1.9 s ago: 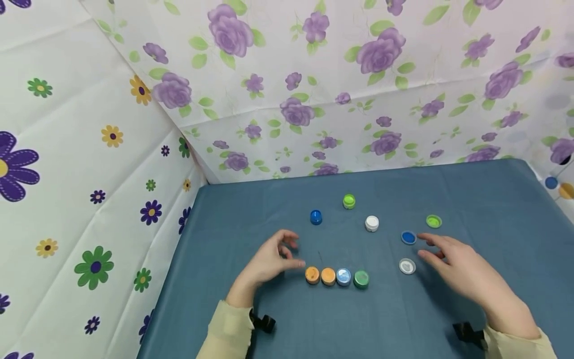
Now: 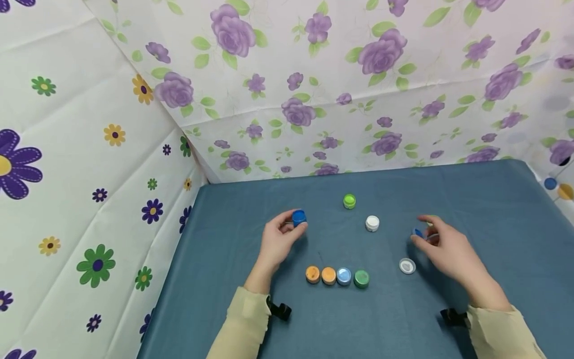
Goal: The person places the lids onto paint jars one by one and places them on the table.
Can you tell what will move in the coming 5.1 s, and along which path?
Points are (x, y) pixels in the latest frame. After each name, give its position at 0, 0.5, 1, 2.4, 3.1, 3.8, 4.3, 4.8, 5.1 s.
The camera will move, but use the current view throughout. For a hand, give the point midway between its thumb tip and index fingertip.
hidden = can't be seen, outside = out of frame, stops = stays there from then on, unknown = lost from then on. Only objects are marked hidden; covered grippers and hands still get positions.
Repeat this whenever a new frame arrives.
dark blue paint jar: (299, 218) (319, 234) (332, 239) (335, 247) (339, 253) (334, 249) stops
dark blue jar lid: (418, 233) (404, 231) (377, 228) (343, 244) (348, 251) (342, 248) (344, 248) (344, 247) (343, 252)
left hand: (299, 216) (318, 234) (330, 239) (332, 244) (338, 252) (331, 248) stops
right hand: (406, 227) (393, 228) (366, 224) (336, 241) (354, 249) (339, 246) (336, 248) (333, 241) (332, 250)

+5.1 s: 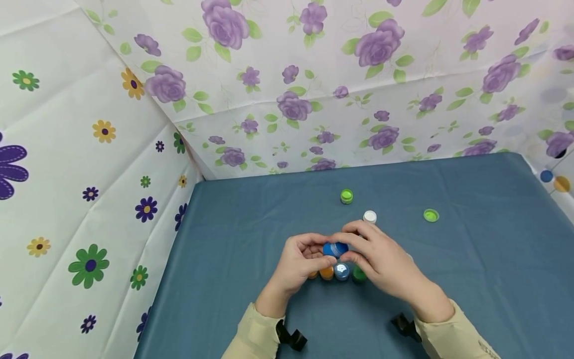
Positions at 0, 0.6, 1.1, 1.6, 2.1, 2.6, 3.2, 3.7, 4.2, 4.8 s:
dark blue paint jar: (330, 249) (329, 245) (328, 246) (323, 243) (293, 251) (292, 267) (294, 268) (295, 270) hidden hidden
dark blue jar lid: (340, 248) (337, 242) (333, 242) (324, 239) (294, 248) (292, 264) (294, 265) (295, 267) hidden hidden
left hand: (330, 248) (329, 245) (329, 244) (324, 242) (296, 250) (292, 264) (293, 267) (299, 240) (351, 219) (365, 219)
right hand: (330, 246) (328, 239) (327, 240) (345, 226) (362, 228) (372, 229) (379, 227) (404, 237) (396, 258) (392, 256)

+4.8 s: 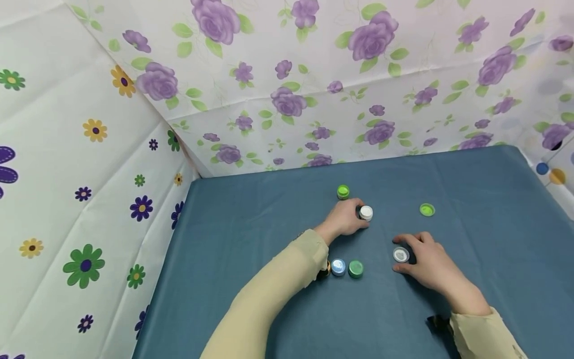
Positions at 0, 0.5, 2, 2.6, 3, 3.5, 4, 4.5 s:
white paint jar: (366, 213) (366, 215) (330, 238) (337, 241) (338, 236) (338, 236) (339, 239) (341, 241)
white jar lid: (401, 254) (401, 255) (367, 235) (350, 228) (351, 226) (345, 232) (345, 238) (345, 239)
left hand: (362, 215) (362, 214) (330, 242) (337, 244) stops
right hand: (388, 252) (388, 255) (361, 233) (350, 228) (349, 222) (346, 231) (345, 236) (346, 239)

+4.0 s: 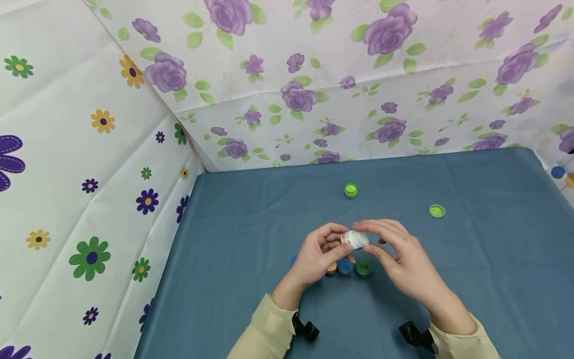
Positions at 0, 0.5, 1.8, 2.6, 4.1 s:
white paint jar: (351, 239) (352, 241) (354, 244) (355, 246) (336, 250)
white jar lid: (361, 239) (362, 240) (363, 242) (363, 245) (339, 247)
left hand: (346, 238) (348, 241) (350, 243) (350, 244) (336, 248)
right hand: (354, 236) (356, 239) (357, 243) (357, 243) (366, 237)

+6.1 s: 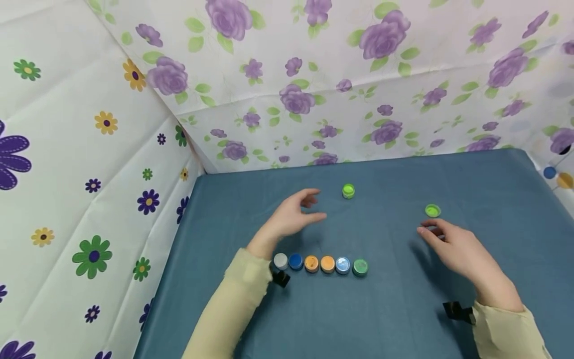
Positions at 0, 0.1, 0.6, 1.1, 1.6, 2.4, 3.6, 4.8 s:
lime green paint jar: (348, 190) (348, 190) (349, 191) (348, 192) (335, 174) (319, 223) (334, 231) (332, 233)
lime green jar lid: (432, 210) (432, 210) (432, 210) (432, 210) (432, 210) (432, 212) (351, 227) (342, 232)
left hand: (319, 202) (328, 195) (343, 190) (344, 190) (334, 175) (319, 221) (331, 231) (331, 233)
right hand: (413, 224) (418, 221) (432, 221) (436, 222) (435, 219) (424, 211) (342, 223) (336, 234)

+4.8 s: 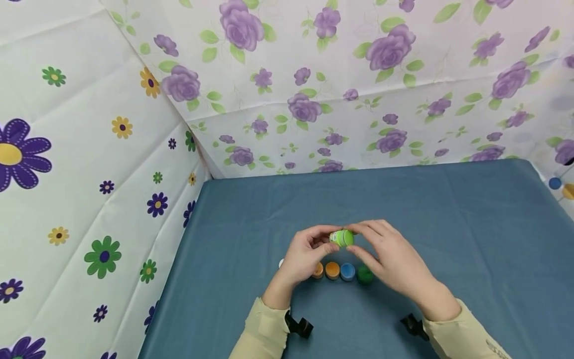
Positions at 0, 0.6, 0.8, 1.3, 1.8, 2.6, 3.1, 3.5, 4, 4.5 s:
lime green paint jar: (338, 238) (340, 242) (341, 242) (345, 246) (341, 243) (341, 242) (342, 244) (344, 243) (341, 245) (266, 248)
lime green jar lid: (348, 237) (350, 241) (350, 241) (354, 246) (351, 243) (350, 240) (351, 243) (354, 240) (349, 243) (265, 245)
left hand: (336, 238) (337, 236) (338, 239) (343, 244) (338, 239) (338, 237) (340, 242) (343, 244) (341, 245) (269, 246)
right hand: (342, 239) (343, 241) (342, 241) (359, 246) (343, 243) (347, 240) (345, 242) (346, 240) (341, 240) (375, 228)

